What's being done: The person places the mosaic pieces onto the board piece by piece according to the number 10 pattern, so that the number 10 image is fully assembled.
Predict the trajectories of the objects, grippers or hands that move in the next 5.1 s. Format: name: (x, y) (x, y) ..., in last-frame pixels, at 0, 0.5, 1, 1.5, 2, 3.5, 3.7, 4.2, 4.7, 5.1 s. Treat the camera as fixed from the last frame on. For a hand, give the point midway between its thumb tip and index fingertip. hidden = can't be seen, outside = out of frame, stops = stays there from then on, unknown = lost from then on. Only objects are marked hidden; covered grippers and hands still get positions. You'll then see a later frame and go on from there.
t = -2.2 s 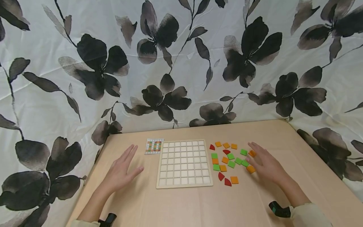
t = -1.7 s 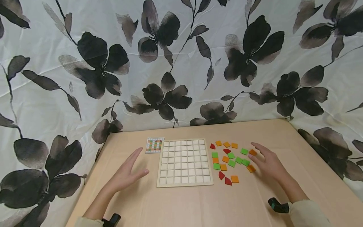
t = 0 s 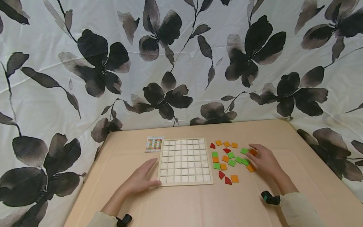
orange square tile: (253, 152) (252, 152) (253, 152) (252, 152) (248, 148) (226, 144) (225, 144) (220, 144) (215, 144) (212, 144)
right hand: (248, 150) (252, 153) (253, 154) (253, 155) (248, 149) (225, 146) (224, 146) (220, 146) (215, 146) (212, 145)

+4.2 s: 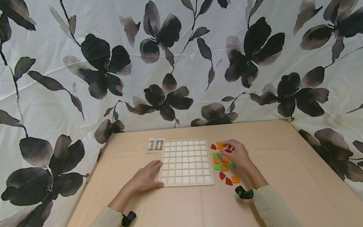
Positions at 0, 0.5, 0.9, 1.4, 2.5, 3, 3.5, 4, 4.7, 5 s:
orange square tile: (220, 146) (215, 146) (212, 146) (208, 146) (198, 146) (192, 146) (187, 146) (180, 148) (174, 150) (173, 150)
right hand: (220, 149) (215, 148) (212, 148) (208, 147) (197, 148) (191, 147) (186, 148) (179, 149) (173, 151) (171, 151)

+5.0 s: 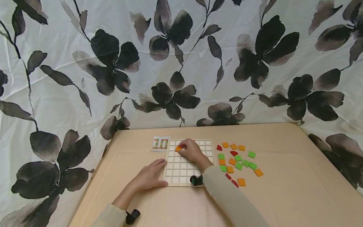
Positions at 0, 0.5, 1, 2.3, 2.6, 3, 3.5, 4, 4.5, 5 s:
right hand: (177, 150) (172, 149) (171, 148) (180, 145) (185, 144) (193, 145) (201, 146) (211, 147) (225, 149) (237, 154)

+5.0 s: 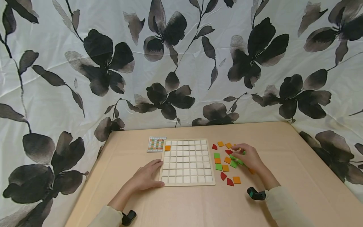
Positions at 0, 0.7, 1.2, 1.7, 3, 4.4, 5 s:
green square tile: (233, 157) (232, 156) (232, 157) (231, 156) (207, 152) (184, 150) (177, 150)
right hand: (232, 152) (233, 157) (231, 158) (230, 158) (205, 153) (182, 152) (175, 152)

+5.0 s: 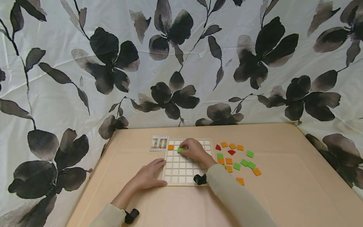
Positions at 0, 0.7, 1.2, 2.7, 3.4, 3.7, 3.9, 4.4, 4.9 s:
right hand: (178, 151) (175, 149) (174, 149) (203, 147) (221, 146) stops

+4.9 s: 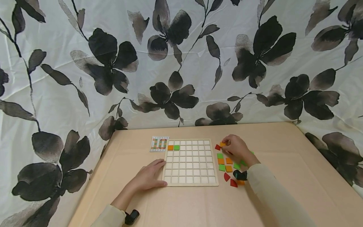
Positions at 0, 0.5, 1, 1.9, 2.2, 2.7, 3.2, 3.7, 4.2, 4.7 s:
orange square tile: (222, 144) (218, 144) (211, 146) (195, 150) (189, 152) (182, 154) (180, 154) (177, 153) stops
right hand: (222, 146) (217, 146) (209, 148) (192, 152) (187, 154) (181, 156) (178, 155) (176, 155) (175, 154) (180, 151)

